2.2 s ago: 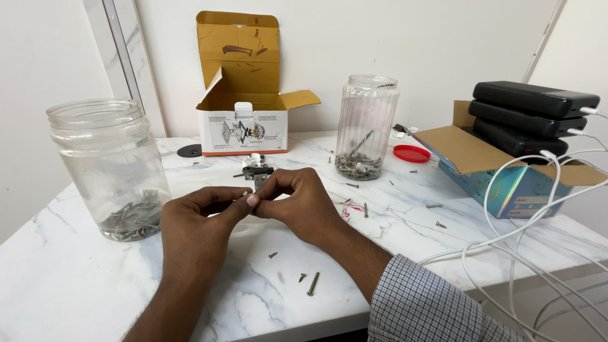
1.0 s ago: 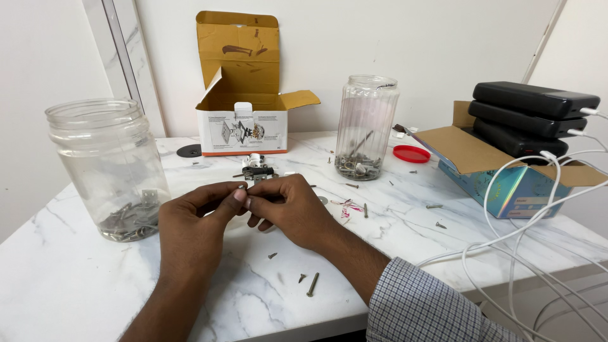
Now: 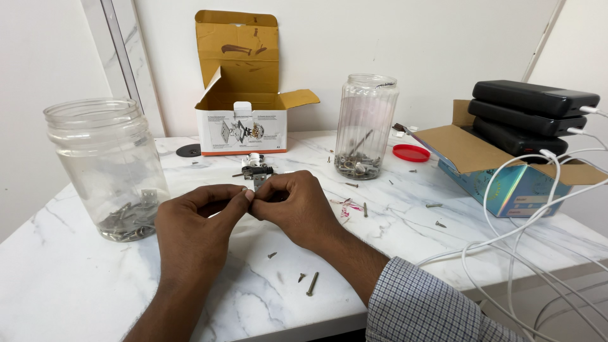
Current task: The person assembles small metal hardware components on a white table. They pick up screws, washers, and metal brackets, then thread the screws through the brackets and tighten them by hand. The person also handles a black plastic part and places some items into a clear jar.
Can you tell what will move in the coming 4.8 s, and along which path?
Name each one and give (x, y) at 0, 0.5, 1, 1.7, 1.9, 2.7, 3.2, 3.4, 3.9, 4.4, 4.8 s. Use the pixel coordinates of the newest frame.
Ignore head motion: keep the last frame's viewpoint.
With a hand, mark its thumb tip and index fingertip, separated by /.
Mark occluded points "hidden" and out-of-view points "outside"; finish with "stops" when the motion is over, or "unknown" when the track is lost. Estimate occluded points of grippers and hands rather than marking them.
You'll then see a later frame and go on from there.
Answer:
left hand: (246, 195)/(241, 191) (241, 195)/(236, 197) (242, 198)/(238, 199) (242, 193)/(238, 193) (242, 194)/(239, 196) (243, 198)/(238, 199) (244, 203)/(236, 202) (250, 206)/(243, 205) (250, 213)/(245, 214) (250, 211)/(239, 219) (249, 204)/(243, 199)
right hand: (248, 205)/(256, 212) (246, 204)/(251, 205) (242, 210)/(253, 207) (243, 201)/(246, 203) (245, 206)/(255, 203) (246, 201)/(250, 206) (242, 201)/(249, 201) (247, 199)/(252, 203) (251, 191)/(259, 201) (248, 206)/(253, 209) (254, 197)/(254, 202)

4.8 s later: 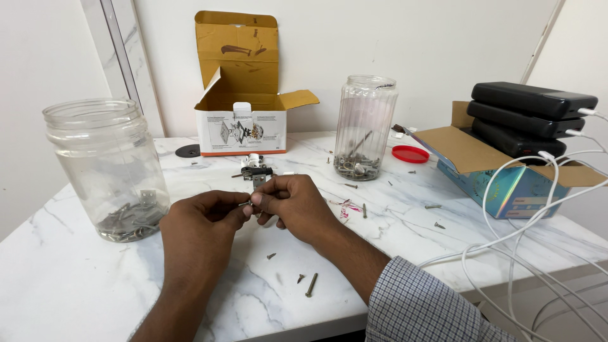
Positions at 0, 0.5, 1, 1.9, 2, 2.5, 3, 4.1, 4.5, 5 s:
grey metal bracket with holes: (258, 181) (258, 181) (258, 181) (259, 200) (260, 200) (262, 204) (248, 182) (219, 174) (212, 171) (232, 174)
thin metal screw: (245, 203) (248, 199) hidden hidden hidden hidden hidden (243, 189) (238, 191) hidden
left hand: (249, 205)/(243, 199) (235, 196)/(233, 206) (223, 209)/(217, 201) (227, 210)/(230, 199) (232, 210)/(233, 199) (253, 216)/(248, 207) (253, 200)/(242, 177) (232, 187)/(217, 184) (224, 183)/(212, 181) (239, 192)/(228, 175)
right hand: (254, 198)/(254, 202) (256, 198)/(255, 199) (280, 178)/(274, 178) (272, 201)/(268, 179) (268, 207)/(267, 173) (266, 202)/(265, 194) (256, 179)/(255, 170) (250, 192)/(244, 186) (244, 203)/(241, 189) (245, 195)/(241, 191)

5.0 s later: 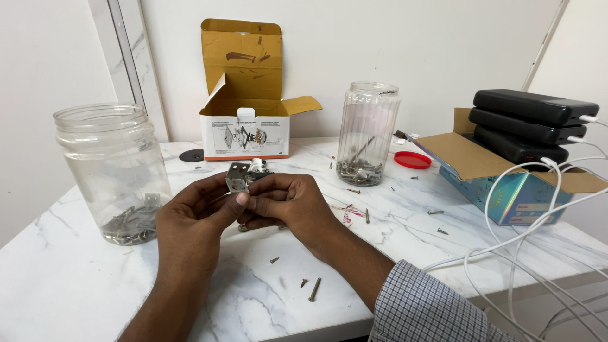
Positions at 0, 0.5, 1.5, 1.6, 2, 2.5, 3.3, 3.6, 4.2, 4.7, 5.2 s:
grey metal bracket with holes: (237, 178) (236, 186) (233, 192) (233, 192) (232, 198) (235, 197) (237, 193) (240, 193) (252, 209) (264, 210) (267, 211)
left hand: (243, 195)/(232, 179) (246, 193)/(239, 188) (237, 188)/(235, 193) (236, 189)/(233, 190) (230, 192)/(229, 188) (235, 198)/(233, 188) (240, 197)/(235, 193) (243, 197)/(239, 195) (241, 201)/(240, 200) (256, 203)/(252, 202) (257, 207)/(256, 200)
right hand: (249, 198)/(244, 195) (250, 193)/(249, 183) (247, 205)/(241, 186) (247, 204)/(241, 186) (247, 207)/(241, 196) (251, 203)/(246, 190) (249, 203)/(246, 191) (251, 203)/(250, 194) (254, 200)/(249, 197) (267, 201)/(261, 199) (270, 203)/(269, 203)

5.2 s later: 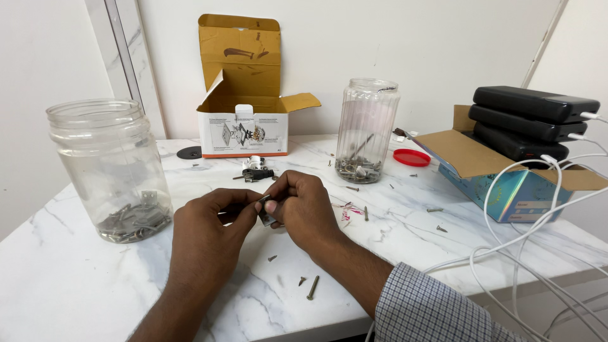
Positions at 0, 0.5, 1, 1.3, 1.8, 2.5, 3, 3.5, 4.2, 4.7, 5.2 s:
grey metal bracket with holes: (265, 209) (259, 193) (245, 190) (238, 191) (238, 194) (232, 196) (208, 190) (207, 192) (207, 191) (210, 191) (201, 193)
thin metal screw: hidden hidden hidden (254, 182) hidden hidden (257, 197) hidden hidden hidden (286, 160)
left hand: (255, 205)/(254, 197) (269, 213)/(248, 174) (257, 207)/(239, 183) (253, 206)/(232, 184) (242, 209)/(231, 181) (250, 200)/(222, 182) (228, 193)/(204, 182) (224, 191)/(208, 183) (223, 185)/(205, 181) (224, 189)/(210, 179) (211, 194)/(205, 180)
right hand: (268, 201)/(267, 201) (264, 187)/(263, 186) (260, 188)/(255, 187) (259, 190)/(248, 180) (249, 213)/(238, 198) (249, 206)/(246, 202) (261, 203)/(259, 186) (249, 189)/(251, 167) (248, 184)/(243, 170) (247, 186)/(248, 187) (293, 163)/(294, 167)

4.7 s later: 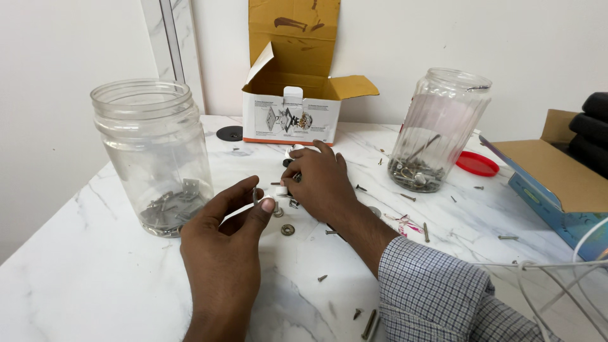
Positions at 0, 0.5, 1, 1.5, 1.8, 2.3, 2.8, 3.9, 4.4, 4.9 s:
grey metal bracket with holes: (255, 197) (246, 199) (247, 201) (268, 203) (269, 206) (271, 207) (273, 205) (274, 207) (267, 199) (272, 200)
thin metal screw: hidden (335, 161) (344, 167) (327, 191) (322, 200) (322, 200) (322, 200) (322, 200) hidden hidden
silver metal screw: hidden (344, 199) (344, 199) (344, 199) (344, 199) (344, 199) (344, 199) (349, 200) (299, 208) (304, 218)
left hand: (272, 197)/(254, 180) (258, 202)/(250, 182) (260, 205)/(253, 198) (270, 199)/(263, 191) (272, 201)/(265, 194) (273, 201)/(265, 195) (276, 201)/(268, 196) (278, 203)/(268, 199) (271, 199)/(264, 186) (274, 201)/(259, 194)
right hand: (287, 184)/(287, 184) (341, 164)/(341, 168) (352, 172)/(350, 175) (334, 192)/(335, 187) (344, 193)/(327, 190) (338, 173)/(337, 171) (359, 182)/(356, 168) (354, 190)/(352, 179) (304, 200)/(301, 182) (300, 212)/(298, 191)

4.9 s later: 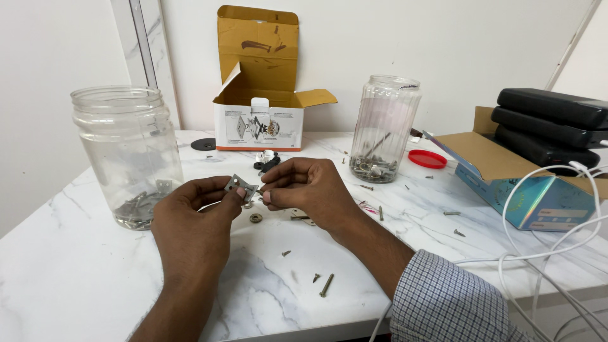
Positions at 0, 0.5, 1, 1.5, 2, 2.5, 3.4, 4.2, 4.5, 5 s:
grey metal bracket with holes: (241, 187) (243, 188) (245, 190) (244, 191) (244, 193) (241, 196) (238, 194) (257, 164) (292, 138) (300, 145)
silver metal screw: (261, 188) (259, 192) (253, 199) (252, 200) (256, 199) (251, 205) (244, 203) hidden hidden hidden
left hand: (242, 187)/(230, 184) (242, 190)/(235, 183) (244, 182)/(238, 184) (238, 186)/(236, 183) (236, 187)/(237, 185) (227, 183)/(235, 189) (224, 187)/(232, 184) (215, 191)/(212, 159) (180, 190)/(193, 175) (212, 198)/(225, 191)
right hand: (267, 199)/(266, 182) (262, 199)/(261, 183) (259, 196)/(248, 178) (256, 205)/(246, 187) (258, 204)/(245, 186) (255, 207)/(242, 192) (250, 212)/(243, 194) (261, 179)/(265, 164) (292, 146)/(300, 139) (301, 150)/(309, 143)

